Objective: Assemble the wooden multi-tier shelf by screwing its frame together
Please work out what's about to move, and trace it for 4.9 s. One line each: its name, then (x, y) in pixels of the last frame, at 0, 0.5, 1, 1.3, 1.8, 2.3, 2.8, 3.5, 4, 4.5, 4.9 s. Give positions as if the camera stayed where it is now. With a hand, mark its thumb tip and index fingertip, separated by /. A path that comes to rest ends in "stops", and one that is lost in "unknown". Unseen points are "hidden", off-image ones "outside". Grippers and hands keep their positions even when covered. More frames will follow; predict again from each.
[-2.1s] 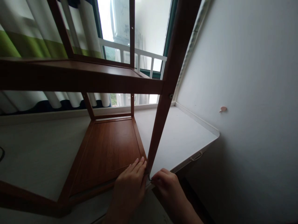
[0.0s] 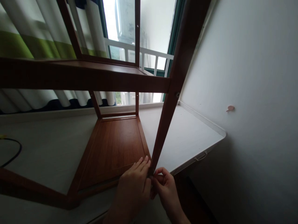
small metal hex key: (153, 177) (152, 180) (160, 173) (157, 178) (155, 186) (152, 186) (151, 186) (153, 184) (153, 184) (154, 185) (157, 184)
left hand: (144, 178)/(152, 161) (142, 172)/(153, 163) (143, 175)/(154, 163) (143, 178)/(154, 164) (145, 181)/(153, 168) (140, 185)/(153, 168) (143, 186)/(155, 169) (146, 184)/(152, 176) (147, 184)/(153, 174) (147, 184)/(153, 173) (147, 184)/(154, 170)
right hand: (150, 176)/(155, 178) (149, 182)/(148, 185) (157, 172)/(162, 169) (157, 176)/(163, 173) (160, 192)/(155, 188) (149, 192)/(147, 199) (151, 184)/(147, 193) (155, 186)/(156, 195) (156, 190)/(156, 195) (156, 189)/(157, 195) (160, 184)/(156, 200)

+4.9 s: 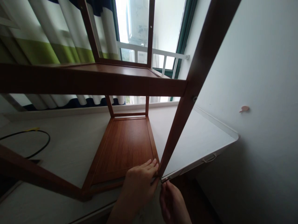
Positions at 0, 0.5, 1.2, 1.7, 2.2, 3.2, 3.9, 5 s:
left hand: (156, 179)/(162, 166) (156, 177)/(162, 166) (149, 179)/(161, 164) (151, 178)/(161, 164) (155, 172)/(162, 165) (155, 172)/(163, 164) (155, 179)/(162, 164) (155, 178)/(161, 166)
right hand: (168, 180)/(164, 195) (176, 187)/(173, 176) (157, 192)/(159, 193) (157, 195)/(154, 187) (166, 179)/(169, 173) (157, 186)/(155, 195) (164, 182)/(163, 188) (164, 182)/(166, 193)

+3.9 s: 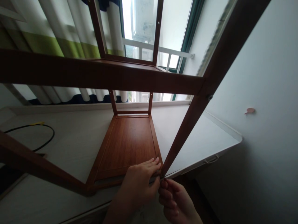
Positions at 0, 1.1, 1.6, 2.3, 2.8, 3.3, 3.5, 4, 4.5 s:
small metal hex key: (163, 180) (163, 179) (164, 179) (163, 180) (163, 180) (164, 179) (168, 177) (170, 181) (167, 183)
left hand: (157, 177)/(164, 162) (158, 177)/(164, 165) (158, 177)/(165, 166) (160, 175)/(164, 164) (157, 178)/(160, 167) unknown
right hand: (167, 181)/(166, 187) (167, 181)/(169, 192) (167, 181)/(170, 191) (162, 190)/(166, 184) (165, 188)/(166, 183) (166, 185)/(170, 180) (170, 182)/(179, 174) (174, 184)/(176, 177) (173, 189)/(169, 183)

